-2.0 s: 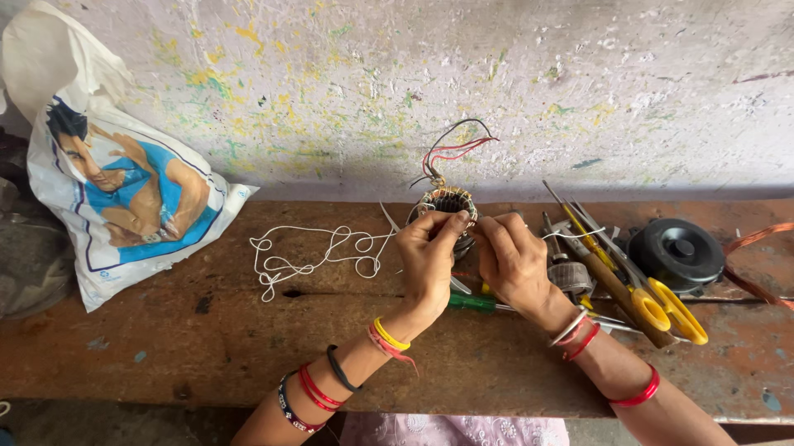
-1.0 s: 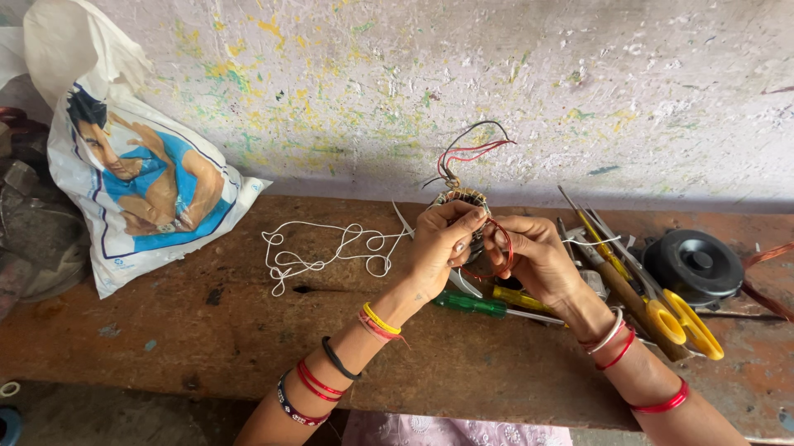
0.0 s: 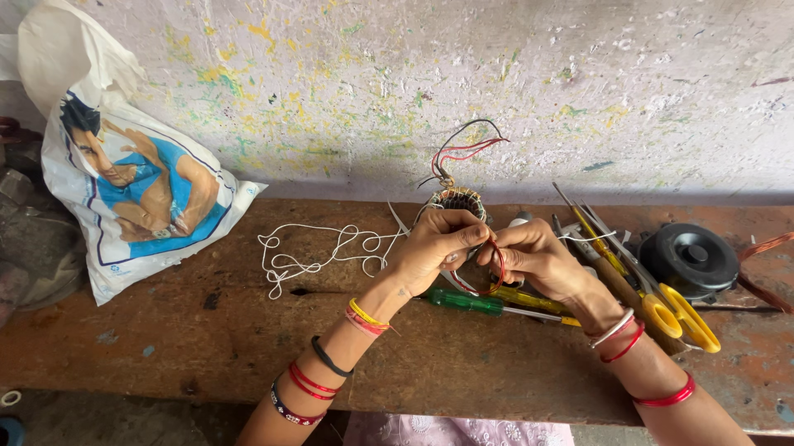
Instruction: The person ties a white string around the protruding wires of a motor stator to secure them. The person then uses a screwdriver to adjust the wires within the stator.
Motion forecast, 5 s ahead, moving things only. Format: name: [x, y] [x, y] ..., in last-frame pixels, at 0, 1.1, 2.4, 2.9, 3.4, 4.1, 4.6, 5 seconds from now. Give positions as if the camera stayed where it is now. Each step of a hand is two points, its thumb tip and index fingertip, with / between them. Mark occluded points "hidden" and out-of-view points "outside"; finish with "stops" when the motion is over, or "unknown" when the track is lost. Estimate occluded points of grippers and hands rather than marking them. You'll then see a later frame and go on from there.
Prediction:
small copper wire coil: [496, 258] [476, 270] [480, 239] [487, 234] [500, 246] [496, 266] [506, 275] [506, 286]
large yellow-handled screwdriver: [524, 297] [524, 297] [521, 291] [533, 310] stops
left hand: [479, 231]/[485, 239] [483, 238]/[483, 244] [465, 206]/[466, 213] [468, 202]/[472, 209] [486, 221]/[489, 220] [498, 237]/[497, 236] [494, 245]/[495, 255] [503, 256]/[501, 259]
right hand: [497, 257]/[485, 257] [495, 259]/[486, 253] [533, 293]/[523, 280] [556, 256]/[545, 244] [514, 253]/[504, 252] [519, 253]/[505, 251] [520, 277]/[501, 288] [518, 276]/[494, 280]

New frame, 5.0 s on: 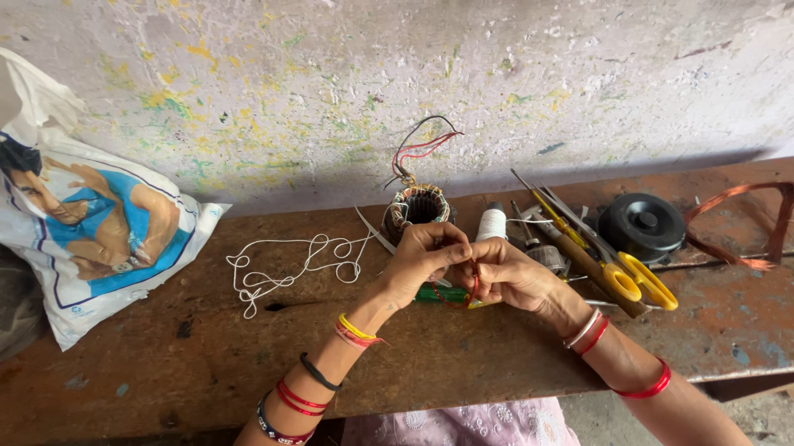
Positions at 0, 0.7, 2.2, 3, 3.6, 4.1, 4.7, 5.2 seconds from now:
small copper wire coil: [474, 278] [472, 291] [464, 235] [485, 227] [475, 235] [479, 221] [470, 237] [469, 228]
left hand: [467, 250]/[466, 253] [469, 258]/[472, 253] [431, 216]/[444, 228] [446, 221]/[454, 213] [452, 225]/[456, 231] [443, 221]/[453, 222] [446, 221]/[455, 227] [441, 222]/[450, 222]
right hand: [484, 267]/[464, 274] [496, 271]/[490, 288] [494, 225]/[480, 237] [510, 209]/[499, 215] [498, 220]/[489, 225] [507, 214]/[498, 218] [501, 219]/[496, 220] [505, 217]/[488, 224]

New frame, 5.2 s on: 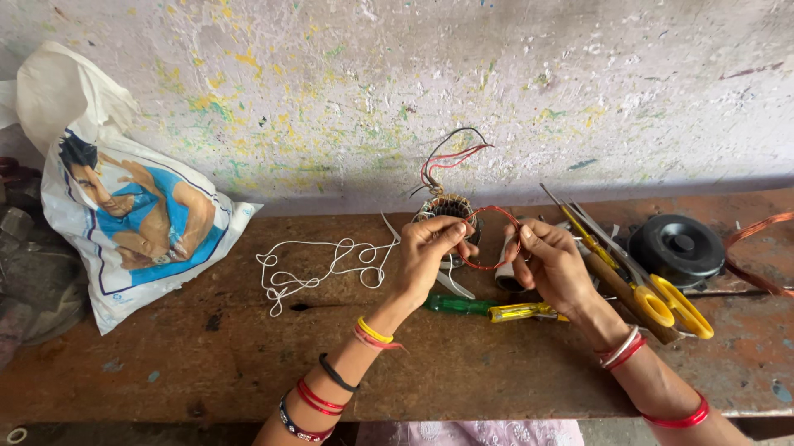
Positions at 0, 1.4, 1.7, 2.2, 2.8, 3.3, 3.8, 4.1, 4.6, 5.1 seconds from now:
small copper wire coil: [490, 238] [512, 256] [506, 256] [492, 246] [476, 235] [484, 229] [498, 232] [500, 235] [499, 253] [499, 259]
left hand: [462, 230]/[472, 231] [490, 259]/[487, 256] [488, 257]/[486, 253] [476, 238]/[480, 241] [444, 220]/[462, 220] [452, 224]/[461, 217] [466, 233]/[477, 229] [472, 237]/[481, 237] [474, 235]/[483, 249] [480, 243]/[490, 255]
right hand: [528, 229]/[510, 235] [494, 266]/[506, 260] [490, 264]/[504, 261] [489, 256]/[503, 241] [512, 237]/[504, 246] [524, 232]/[508, 238] [539, 228]/[526, 235] [540, 225]/[530, 236] [532, 227]/[521, 246] [526, 231]/[517, 251]

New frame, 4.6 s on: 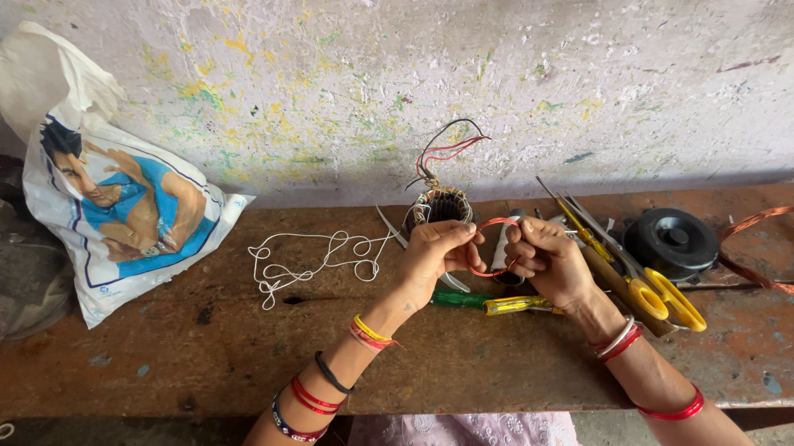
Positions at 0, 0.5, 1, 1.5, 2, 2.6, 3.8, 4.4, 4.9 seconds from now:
small copper wire coil: [495, 247] [495, 253] [453, 203] hidden hidden [194, 316] stops
length of white string: [319, 263] [319, 263] [319, 263] [319, 263] [319, 263] [306, 276] [281, 215] [452, 143] [368, 135]
left hand: [469, 229]/[478, 243] [475, 237]/[486, 249] [442, 212]/[452, 216] [269, 226]/[265, 228] [222, 298]/[200, 296] [455, 206]/[458, 197] [285, 127]/[289, 133] [422, 145]/[422, 151] [339, 121]/[343, 124]
right hand: [528, 221]/[517, 240] [522, 224]/[513, 245] [528, 223]/[504, 220] [514, 242]/[504, 246] [484, 261]/[485, 252] [456, 266]/[460, 258] [699, 124]/[706, 116] [523, 148]/[524, 145] [689, 124]/[697, 107]

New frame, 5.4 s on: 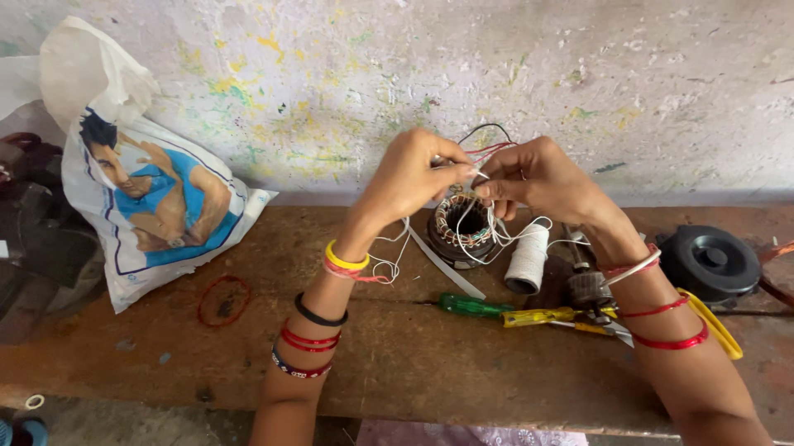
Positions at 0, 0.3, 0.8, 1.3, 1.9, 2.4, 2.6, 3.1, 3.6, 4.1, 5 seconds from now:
length of white string: [486, 198] [457, 154] [451, 122] [481, 207] [480, 212] [506, 129] [519, 117] [524, 108] [513, 187] [488, 201] [551, 138]
left hand: [471, 169]/[471, 169] [410, 149]/[411, 154] [322, 118]/[326, 122] [481, 176]/[480, 176] [471, 171]/[472, 174] [419, 144]/[423, 151] [404, 137]/[407, 143] [364, 126]/[368, 131] [401, 139]/[402, 144] [479, 180]/[479, 186] [449, 154]/[456, 164]
right hand: [477, 192]/[474, 190] [512, 168]/[504, 164] [591, 125]/[589, 118] [488, 192]/[479, 183] [487, 190]/[480, 187] [600, 122]/[594, 122] [644, 103]/[643, 108] [694, 92]/[691, 103] [612, 128]/[610, 122] [505, 195]/[491, 165] [616, 131]/[612, 133]

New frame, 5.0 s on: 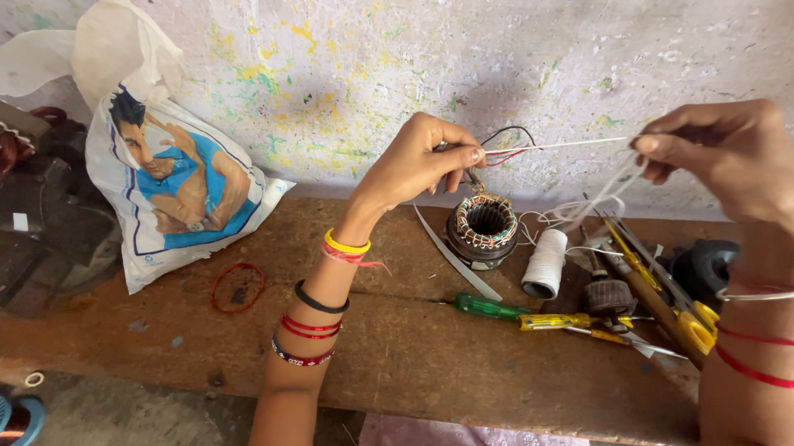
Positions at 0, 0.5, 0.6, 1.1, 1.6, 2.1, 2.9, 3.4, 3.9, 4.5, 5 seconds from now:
length of white string: [583, 142] [592, 179] [592, 197] [534, 249] [549, 233] [562, 231] [563, 232] [554, 231] [561, 219] [550, 227] [539, 230]
left hand: [476, 154]/[482, 164] [484, 156]/[488, 164] [485, 154]/[489, 163] [504, 171]/[510, 176] [495, 165]/[499, 168] [506, 181]/[505, 174] [510, 162]/[514, 159] [503, 142]/[505, 150] [521, 185]/[522, 186] [516, 168]/[523, 157] [507, 159]/[518, 153]
right hand: [647, 139]/[641, 140] [643, 168]/[634, 169] [624, 193]/[619, 191] [539, 205]/[525, 160] [531, 195]/[524, 178] [534, 185]/[532, 177] [531, 181]/[528, 173] [536, 184]/[534, 176] [557, 158]/[555, 157] [538, 181]/[534, 178] [530, 200]/[526, 193]

